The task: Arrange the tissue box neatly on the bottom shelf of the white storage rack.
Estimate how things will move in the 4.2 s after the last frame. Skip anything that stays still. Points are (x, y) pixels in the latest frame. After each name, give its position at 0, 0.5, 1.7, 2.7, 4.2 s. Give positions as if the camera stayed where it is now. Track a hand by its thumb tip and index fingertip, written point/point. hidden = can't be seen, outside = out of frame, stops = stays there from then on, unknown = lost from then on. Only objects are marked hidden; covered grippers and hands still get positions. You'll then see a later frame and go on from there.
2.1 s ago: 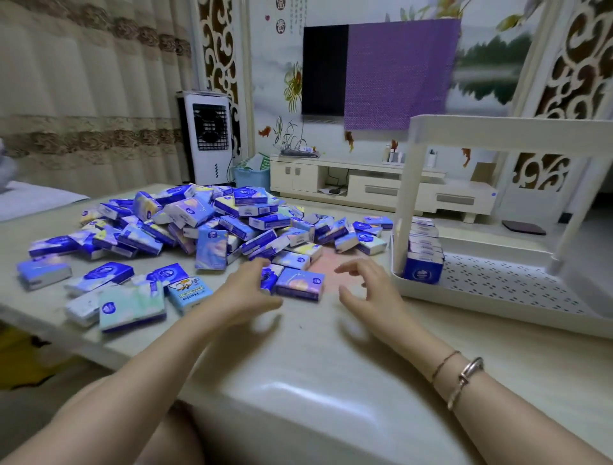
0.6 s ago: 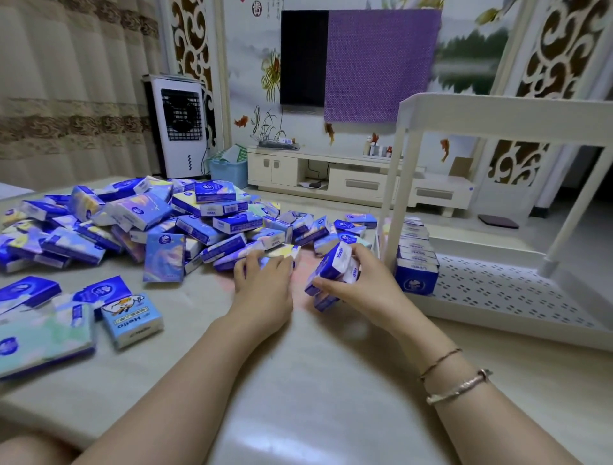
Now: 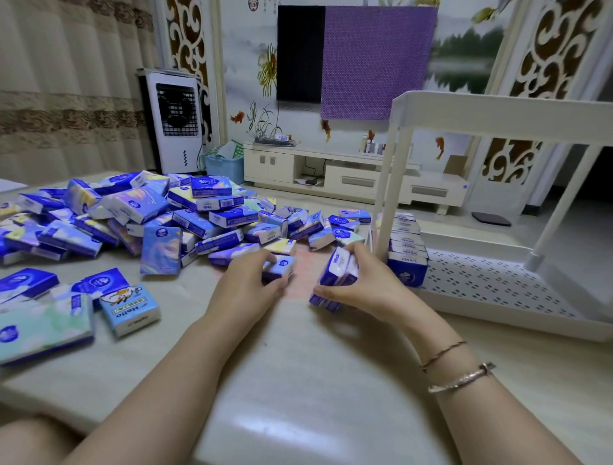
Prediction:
bunch of dark blue tissue packs: (335, 277) (324, 268) (470, 251) (429, 233) (429, 233)
light blue cartoon Hello tissue pack: (129, 310) (129, 310) hidden hidden (208, 286)
left hand: (285, 275)/(276, 261) (322, 267)/(319, 267) (359, 227)/(366, 227) (360, 218)/(375, 227) (232, 286)/(217, 272)
right hand: (313, 287)/(336, 265) (304, 292)/(331, 249) (459, 254)/(477, 235) (428, 254)/(439, 246) (246, 275)/(235, 242)

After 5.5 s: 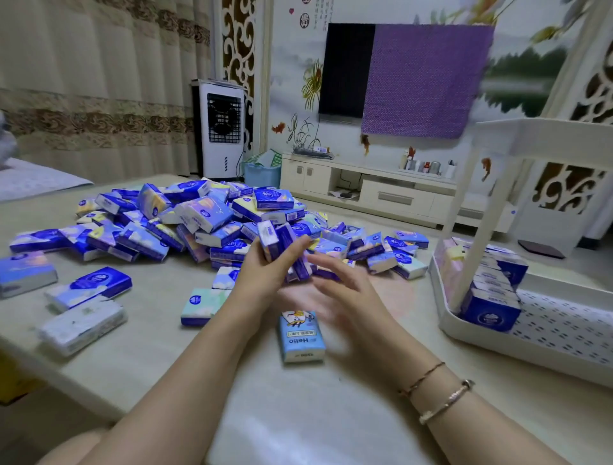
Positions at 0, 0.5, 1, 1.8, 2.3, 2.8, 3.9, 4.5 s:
bunch of pastel blue tissue packs: (284, 246) (274, 245) (420, 301) (489, 366) outside (527, 300) (526, 292) (526, 292)
left hand: (311, 239)/(297, 237) (306, 258)/(275, 239) (441, 323)/(410, 283) (470, 411)/(473, 355) (472, 338)/(510, 324) (424, 260)/(420, 250) (440, 266)/(451, 271) (339, 323)/(313, 279)
right hand: (311, 282)/(302, 258) (301, 259)/(318, 253) (443, 292)/(427, 291) (469, 355)/(491, 330) (608, 306)/outside (510, 301)/(537, 283) (551, 293)/(575, 260) (380, 307)/(371, 298)

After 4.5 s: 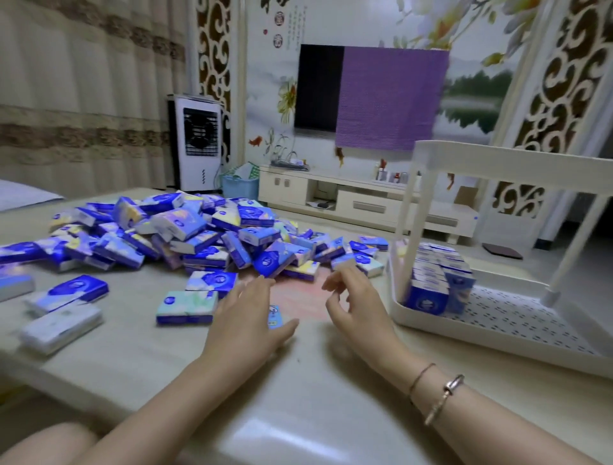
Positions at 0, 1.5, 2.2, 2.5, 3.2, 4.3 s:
light blue cartoon Hello tissue pack: (274, 317) (255, 267) (275, 267) (260, 272) (268, 266) (444, 301)
bunch of blue and yellow tissue packs: (273, 260) (282, 250) (312, 271) (294, 269) (310, 259) (531, 298)
left hand: (299, 314)/(277, 278) (257, 266)/(265, 255) (312, 262)/(299, 260) (292, 252)/(293, 257) (297, 241)/(294, 240) (479, 293)/(478, 292)
right hand: (333, 298)/(325, 290) (282, 258)/(292, 243) (320, 266)/(335, 278) (313, 256)/(304, 267) (328, 279)/(340, 266) (528, 261)/(529, 269)

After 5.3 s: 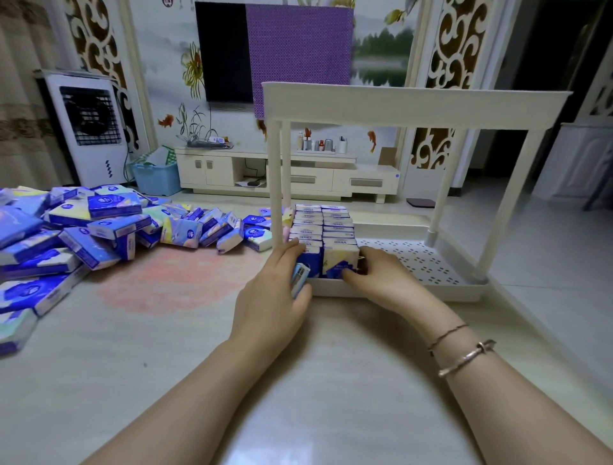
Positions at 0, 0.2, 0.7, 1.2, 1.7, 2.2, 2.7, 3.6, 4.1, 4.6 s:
light blue cartoon Hello tissue pack: (300, 279) (299, 274) (283, 184) (307, 57) (285, 89) (285, 82) (285, 76) stops
bunch of green and blue tissue packs: (14, 331) (14, 331) (14, 331) hidden hidden hidden (52, 318) (119, 307) (213, 281) (237, 306)
left hand: (303, 280)/(308, 241) (316, 270)/(305, 236) (206, 103)/(283, 166) (219, 80)/(241, 101) (224, 86)/(243, 106) (149, 126)/(156, 129) (25, 337)/(6, 282) (104, 332)/(96, 272) (197, 280)/(181, 258) (235, 341)/(218, 303)
right hand: (342, 269)/(341, 257) (349, 257)/(355, 225) (312, 186)/(300, 167) (312, 39)/(320, 35) (275, 68)/(294, 91) outside/(183, 18) (52, 272)/(57, 255) (158, 268)/(141, 261) (239, 268)/(226, 232) (262, 285)/(257, 243)

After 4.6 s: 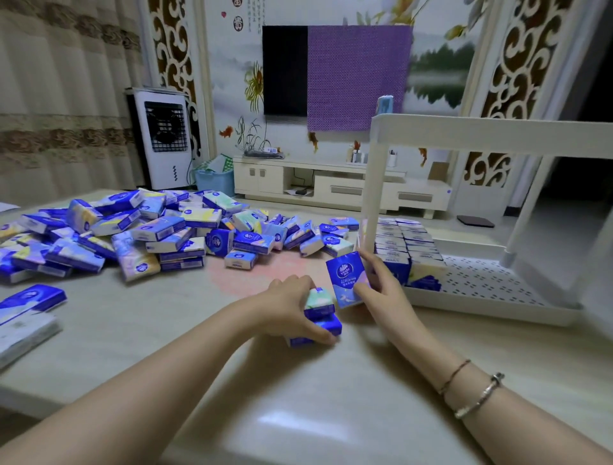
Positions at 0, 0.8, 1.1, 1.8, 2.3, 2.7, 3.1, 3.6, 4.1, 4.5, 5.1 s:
bunch of green and blue tissue packs: (324, 305) (358, 291) (360, 293) (484, 231) (441, 239) (440, 236) (440, 243) (441, 240) stops
left hand: (336, 334)/(315, 299) (355, 308)/(345, 271) (345, 310)/(359, 269) (359, 238)/(367, 232) (365, 228)/(380, 229) (381, 234)/(390, 231) (360, 228)/(376, 229) (331, 227)/(329, 214) (200, 254)/(207, 235) (252, 248)/(232, 233) (244, 235)/(227, 228)
right hand: (357, 287)/(352, 250) (363, 300)/(362, 263) (358, 299)/(363, 272) (477, 233)/(504, 212) (428, 245)/(429, 237) (428, 253)/(425, 248) (445, 246)/(461, 237) (396, 234)/(389, 213) (270, 255)/(269, 243) (262, 242)/(265, 241) (267, 250)/(260, 233)

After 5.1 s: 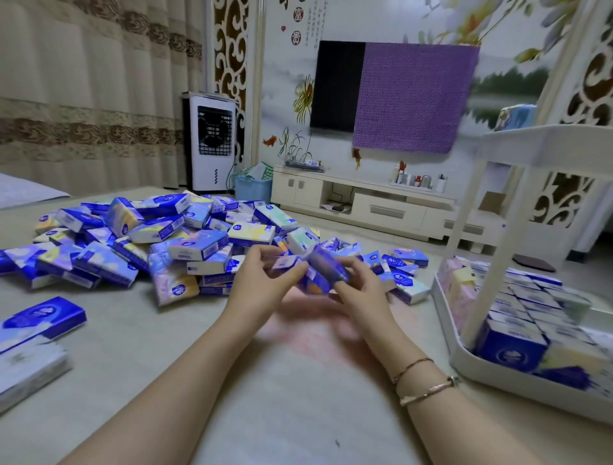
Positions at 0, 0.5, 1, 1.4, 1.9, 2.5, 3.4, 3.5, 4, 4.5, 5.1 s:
bunch of blue and purple tissue packs: (314, 268) (296, 281) (301, 278) (335, 290) (419, 378) (510, 429) (588, 338) (578, 336) (580, 326) stops
left hand: (304, 264)/(284, 252) (313, 262)/(295, 247) (323, 284)/(298, 248) (353, 321)/(335, 275) (416, 436)/(417, 343) outside/(504, 424) (549, 299)/(545, 311) (550, 303)/(529, 292) (556, 304)/(539, 283) (549, 304)/(533, 283) (587, 326)/(574, 318)
right hand: (331, 288)/(324, 265) (336, 299)/(307, 275) (333, 274)/(340, 250) (351, 273)/(359, 253) (417, 340)/(411, 327) outside/(508, 397) (583, 354)/(577, 330) (570, 357)/(566, 332) (565, 349)/(552, 342) (556, 338)/(544, 346) outside

